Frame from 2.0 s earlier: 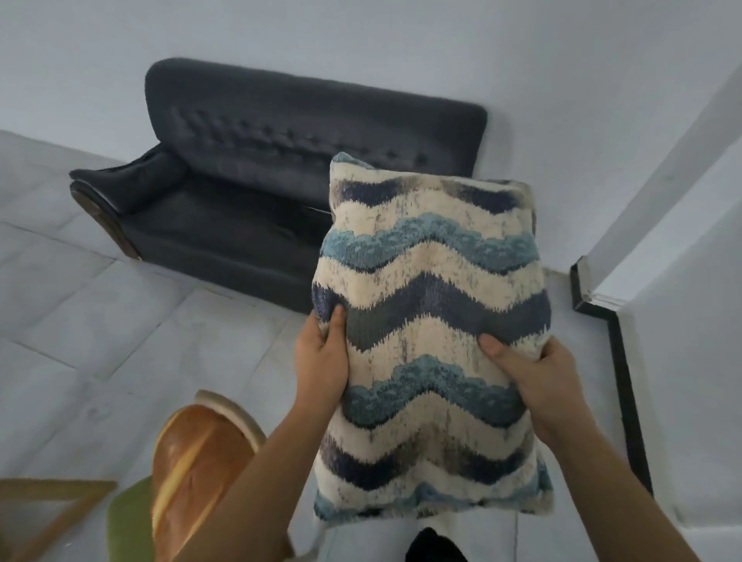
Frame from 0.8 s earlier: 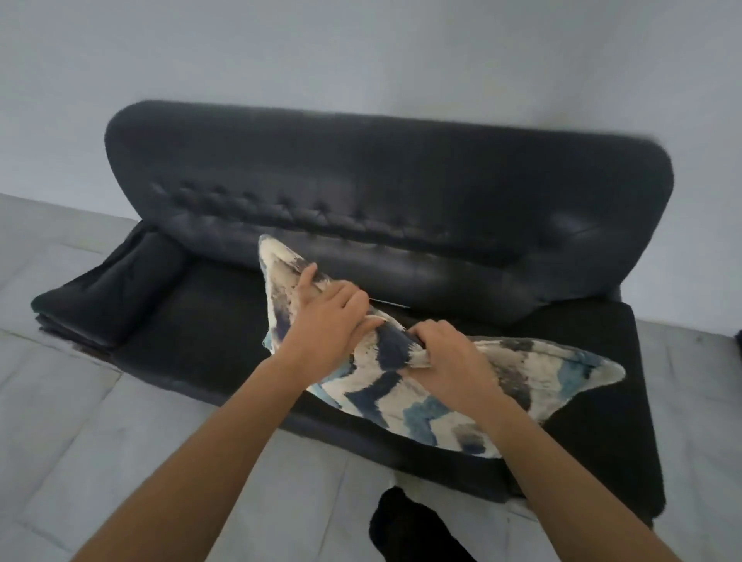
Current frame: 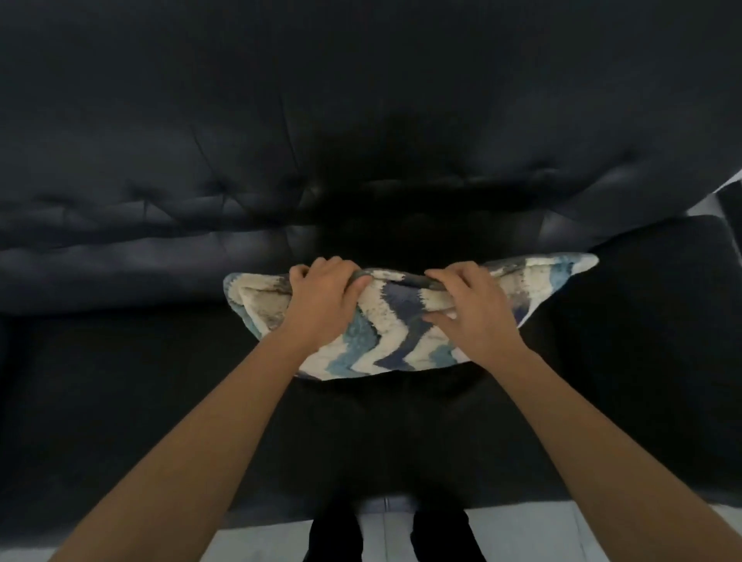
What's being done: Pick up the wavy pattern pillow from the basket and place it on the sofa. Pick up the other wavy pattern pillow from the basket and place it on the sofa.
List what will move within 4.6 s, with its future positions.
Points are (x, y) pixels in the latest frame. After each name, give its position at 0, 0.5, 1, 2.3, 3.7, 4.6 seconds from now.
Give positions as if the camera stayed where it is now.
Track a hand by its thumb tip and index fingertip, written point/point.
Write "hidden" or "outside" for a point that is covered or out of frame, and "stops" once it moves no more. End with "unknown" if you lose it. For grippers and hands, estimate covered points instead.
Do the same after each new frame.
blue and cream wavy pattern pillow: (400, 322) (376, 297) (380, 292) (378, 281) (396, 285) (396, 285)
left hand: (361, 275)/(356, 277) (337, 285)/(321, 260) (342, 274)/(332, 264) (354, 315)/(303, 306) outside unknown
right hand: (427, 318)/(433, 274) (429, 284)/(450, 255) (442, 281)/(457, 270) (401, 314)/(453, 299) outside unknown

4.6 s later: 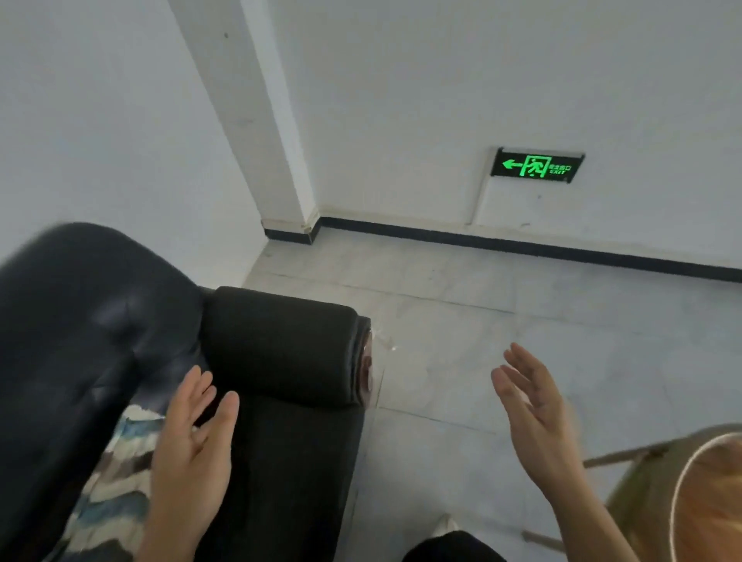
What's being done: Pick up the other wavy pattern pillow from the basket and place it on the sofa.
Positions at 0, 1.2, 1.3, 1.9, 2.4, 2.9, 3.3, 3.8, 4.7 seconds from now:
left hand: (233, 395)/(203, 360) outside outside outside outside outside outside outside outside
right hand: (498, 372)/(508, 342) outside outside outside outside outside outside outside outside

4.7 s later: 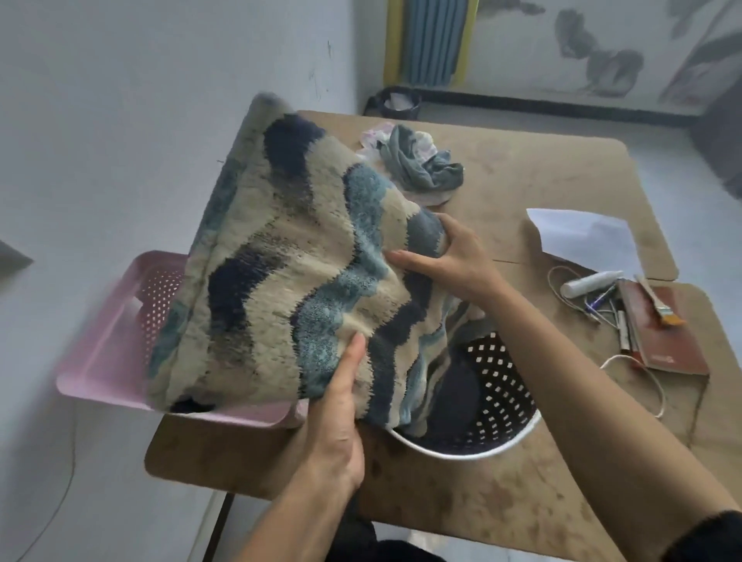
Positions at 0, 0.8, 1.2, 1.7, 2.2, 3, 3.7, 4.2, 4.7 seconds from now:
blue and cream wavy pattern pillow: (342, 278) (516, 204) (545, 226) outside hidden hidden hidden hidden hidden
left hand: (367, 336)/(373, 333) (434, 241)/(428, 214) (405, 338)/(400, 310) (427, 310)/(417, 298) outside unknown
right hand: (388, 257)/(411, 225) (562, 299)/(614, 262) (620, 270)/(664, 280) outside unknown

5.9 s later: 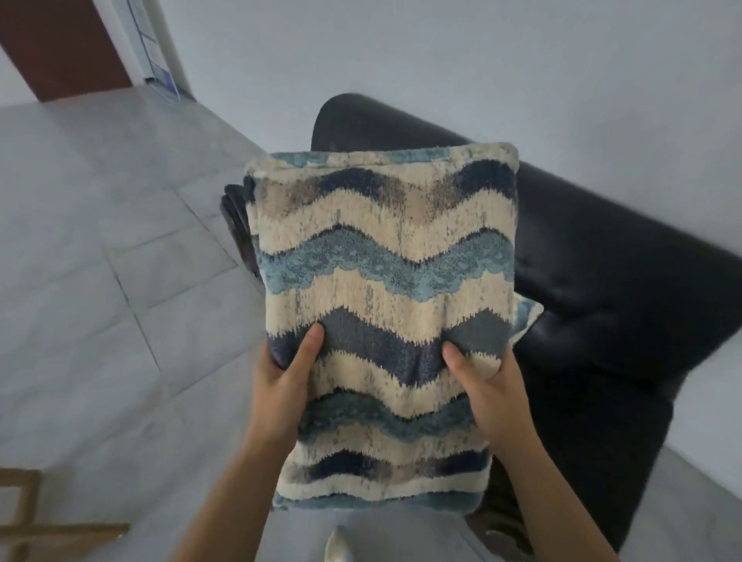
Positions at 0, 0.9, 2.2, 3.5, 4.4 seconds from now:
blue and cream wavy pattern pillow: (386, 336) (346, 144) (357, 211) (356, 203) (362, 215)
left hand: (318, 331)/(312, 318) (319, 127)/(314, 137) (345, 198)/(353, 195) (341, 191)/(334, 185) (339, 225)/(330, 213)
right hand: (443, 350)/(455, 325) (364, 149)/(382, 154) (363, 228)/(375, 225) (352, 201)/(363, 188) (361, 232)/(383, 242)

